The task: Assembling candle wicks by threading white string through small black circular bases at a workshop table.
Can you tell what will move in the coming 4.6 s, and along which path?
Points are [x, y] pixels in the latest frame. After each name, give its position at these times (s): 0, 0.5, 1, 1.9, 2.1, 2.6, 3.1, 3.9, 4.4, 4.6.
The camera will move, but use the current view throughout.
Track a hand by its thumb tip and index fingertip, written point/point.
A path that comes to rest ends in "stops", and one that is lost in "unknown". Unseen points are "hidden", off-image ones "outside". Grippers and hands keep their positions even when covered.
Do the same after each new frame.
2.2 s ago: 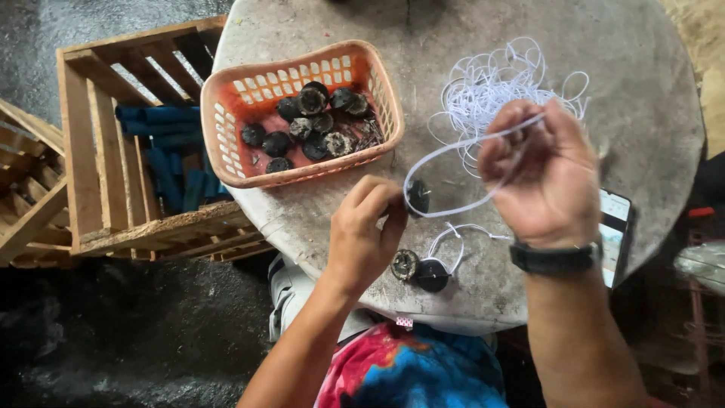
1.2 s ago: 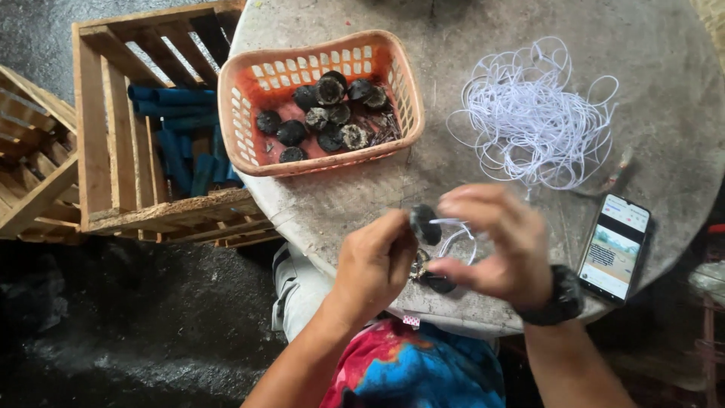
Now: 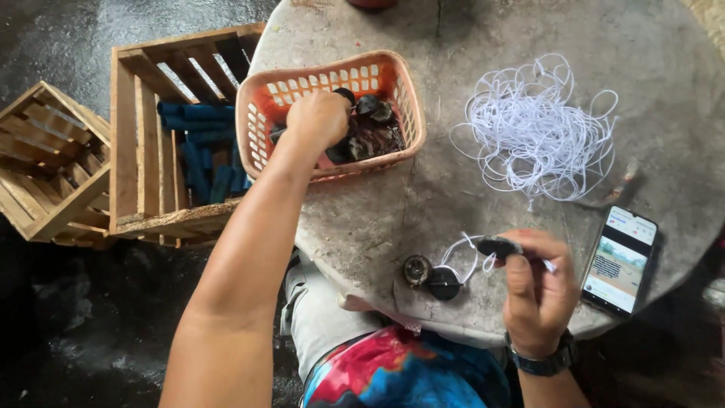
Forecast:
black round base: [498, 246] [468, 218] [461, 220] [436, 230] [444, 248] [379, 271] [378, 265] [378, 265] hidden hidden
black round base with crusty rim: [336, 108] [336, 108] [336, 108] [336, 108] [336, 108] [336, 108] [336, 108] [415, 163] [448, 211] [450, 212]
white string loop: [491, 262] [466, 227] [457, 229] [463, 239] [465, 241] [425, 237] stops
small threading tool: hidden hidden hidden [386, 260] [388, 275] hidden hidden hidden hidden hidden
thin metal pin: hidden [446, 197] [451, 221] [442, 252] [441, 259] [405, 262] [378, 265] [378, 265] hidden hidden
left hand: [333, 121]/[345, 119] [435, 187]/[433, 176] [446, 208]/[445, 204] [425, 210]/[421, 210] [432, 228]/[427, 226] [386, 261]/[376, 250] [316, 116]/[318, 120] [401, 171]/[408, 155] [421, 207]/[414, 207] [425, 220]/[418, 222]
right hand: [515, 258]/[515, 247] [485, 217]/[479, 212] [481, 220]/[471, 215] [482, 216]/[455, 221] [514, 201]/[481, 201] [481, 207]/[467, 200] [472, 232]/[484, 199] [470, 220]/[468, 188] [467, 232]/[457, 197] [466, 230]/[461, 197]

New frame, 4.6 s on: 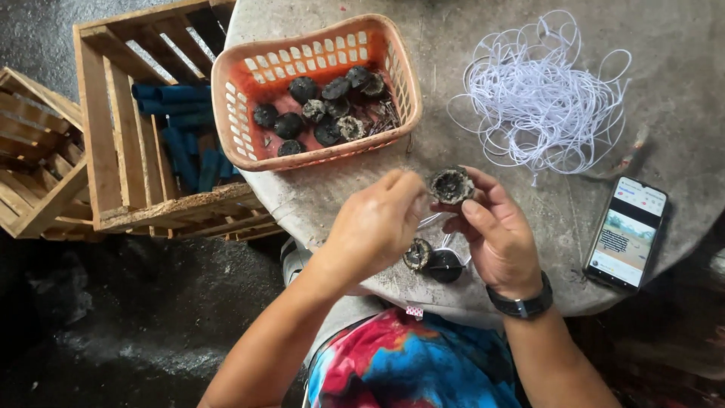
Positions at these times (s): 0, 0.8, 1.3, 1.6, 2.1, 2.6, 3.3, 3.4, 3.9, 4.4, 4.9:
black round base with crusty rim: [451, 187] [442, 197] [439, 199] [416, 192] [394, 200] [435, 192] [407, 181] [401, 183] [390, 198] [419, 205] [442, 199]
white string loop: hidden hidden hidden hidden [521, 91] [581, 124] [451, 195] [450, 195] [469, 179] [450, 226] [443, 231]
small threading tool: hidden hidden hidden [424, 187] [404, 193] hidden hidden hidden hidden hidden hidden
left hand: [425, 198]/[417, 201] [432, 210]/[421, 213] [425, 213]/[431, 217] [407, 208]/[411, 210] [387, 220]/[383, 225] [421, 209]/[421, 207] [394, 201]/[413, 197] [396, 208]/[414, 204] [387, 208]/[397, 219] [409, 216]/[416, 216] [422, 226]/[437, 215]
right hand: [469, 206]/[462, 170] [442, 216]/[449, 191] [447, 213]/[446, 191] [481, 169]/[463, 158] [508, 81]/[512, 87] [576, 97]/[572, 87] [497, 188]/[498, 186] [512, 185]/[514, 184] [556, 155]/[552, 156] [420, 225]/[428, 199] [456, 205]/[452, 188]

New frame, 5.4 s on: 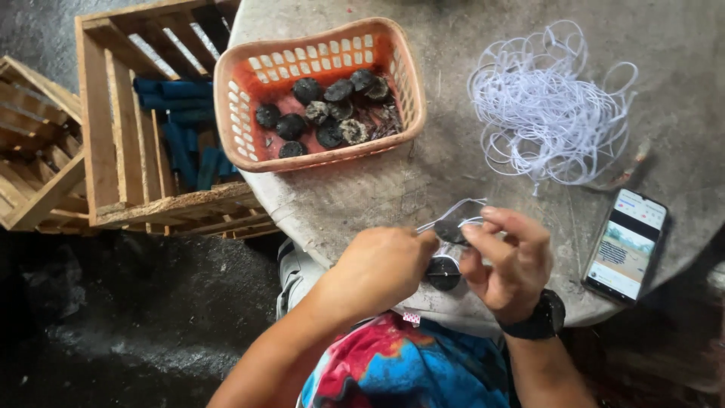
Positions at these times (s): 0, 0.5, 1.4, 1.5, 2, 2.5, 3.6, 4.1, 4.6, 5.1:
black round base with crusty rim: [452, 231] [472, 239] [486, 227] [478, 215] [471, 206] [471, 206] [472, 205] [457, 213] [435, 245] [346, 235]
white string loop: [471, 222] [491, 227] [483, 244] [480, 231] [472, 226] [474, 222] [471, 215] [494, 221] [480, 220] [405, 174]
thin metal pin: hidden hidden [372, 53] [375, 47] [428, 181] [460, 207] [453, 205] hidden hidden hidden
left hand: [424, 253]/[423, 255] [372, 92]/[373, 97] [375, 85]/[371, 73] [388, 99]/[402, 62] [458, 196]/[461, 188] [449, 194]/[445, 193] [461, 205]/[437, 212] [439, 204]/[441, 219] [418, 237]/[423, 243] [340, 229]/[332, 224]
right hand: [467, 243]/[463, 227] [484, 244]/[481, 228] [495, 234]/[492, 215] [497, 224]/[495, 213] [487, 212]/[482, 202] [490, 214]/[485, 204] [504, 210]/[483, 195] [521, 199]/[496, 185] [513, 180]/[495, 171] [528, 198]/[518, 183]

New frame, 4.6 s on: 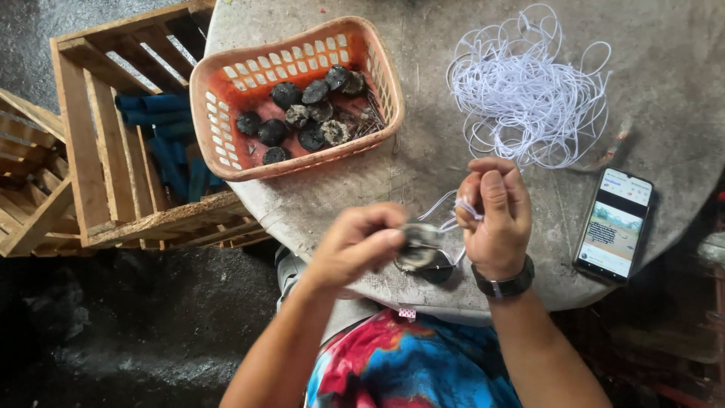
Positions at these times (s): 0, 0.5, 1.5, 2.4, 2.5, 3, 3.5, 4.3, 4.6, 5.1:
black round base with crusty rim: [417, 243] [337, 237] [336, 229] stops
large black round base: [315, 92] [315, 92] [363, 115] [441, 191] [440, 197] [421, 209] [339, 238] [332, 245] [329, 244] [353, 242]
white string loop: [459, 214] [388, 209] stops
white string loop: hidden hidden hidden hidden hidden hidden hidden [638, 47] [633, 32] [661, 68]
left hand: [401, 235]/[407, 241] [328, 232]/[320, 228] [340, 132]/[352, 112] [420, 205]/[414, 206] [417, 209]/[414, 208] [409, 215]/[414, 217] [329, 245]/[340, 246] [323, 254]/[335, 251] [319, 253]/[331, 251] [344, 251]/[353, 247]
right hand: [491, 171]/[474, 164] [508, 188]/[498, 173] [484, 209]/[481, 189] [449, 209]/[461, 187] [446, 208]/[454, 194] [432, 223]/[430, 216] [706, 111]/[712, 103] [677, 42]/[672, 30] [667, 13]/[660, 6] outside

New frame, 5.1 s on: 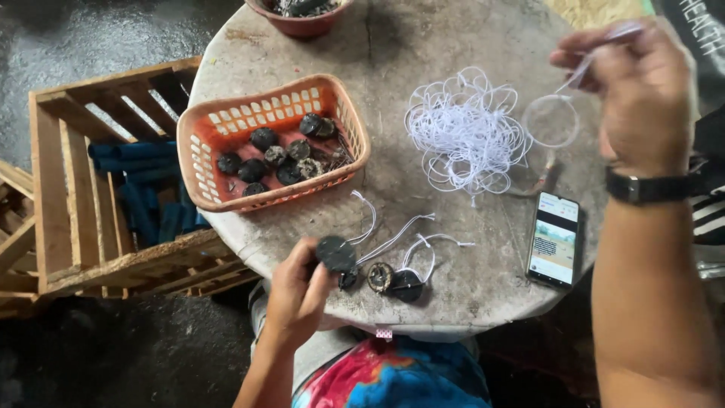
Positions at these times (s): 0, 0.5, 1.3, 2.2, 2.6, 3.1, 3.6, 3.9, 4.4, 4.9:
large black round base: [335, 254] [417, 224] [412, 235] [377, 258] [404, 253] [444, 243] [465, 250] [479, 247] [468, 242] [432, 203]
white string loop: [557, 104] [496, 131] [424, 194] [424, 239] [425, 266] [470, 255] [466, 267] [479, 263] [468, 257] [435, 212]
left hand: [328, 261]/[336, 258] [402, 237]/[402, 234] [397, 238]/[403, 238] [367, 270]/[377, 273] [391, 273]/[404, 260] [387, 279]/[388, 275] [329, 143]/[328, 134] [325, 134]/[324, 138] [331, 150]/[337, 137] [376, 164]/[379, 158]
right hand: [602, 38]/[596, 34] [516, 101]/[515, 91] [461, 130]/[458, 121] [471, 186]/[464, 185] [408, 275]/[399, 245] [454, 242]/[450, 238] [478, 252]/[477, 244] [491, 253]/[487, 243] [483, 246]/[477, 237] [444, 212]/[443, 196]

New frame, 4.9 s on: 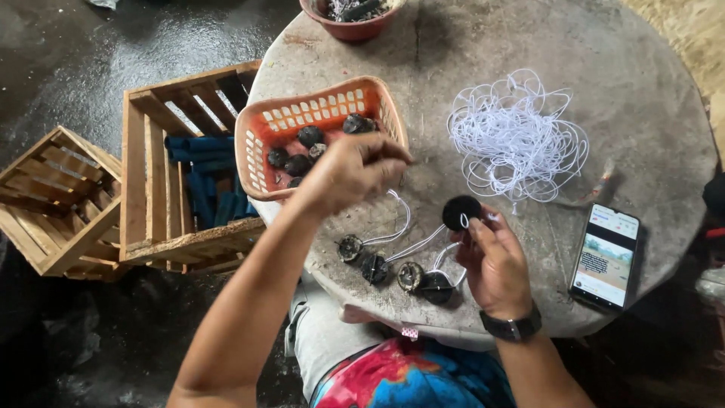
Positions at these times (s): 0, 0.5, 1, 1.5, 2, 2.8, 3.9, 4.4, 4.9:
large black round base: [462, 213] [459, 216] [471, 230] [447, 221] [441, 219] [439, 224] [428, 239] [410, 263] [367, 243]
white string loop: [464, 222] [459, 225] [470, 239] [448, 230] [438, 229] [444, 233] [457, 237] [454, 244] [403, 228]
thin metal pin: hidden hidden hidden hidden [409, 219] [418, 219] [436, 242] [414, 271] [373, 243]
left hand: [405, 171]/[409, 165] [344, 130]/[347, 131] [357, 147]/[352, 149] [370, 159]/[375, 150] [412, 228]/[411, 218] [428, 227]/[418, 207] [418, 236]/[415, 243] [394, 262]/[399, 263] [367, 222]/[364, 215]
right hand: [474, 223]/[474, 207] [472, 225]/[470, 208] [484, 241]/[487, 225] [460, 229]/[458, 214] [453, 227]/[451, 209] [444, 232]/[436, 217] [489, 207]/[464, 192] [518, 189]/[503, 170] [549, 210]/[538, 192]

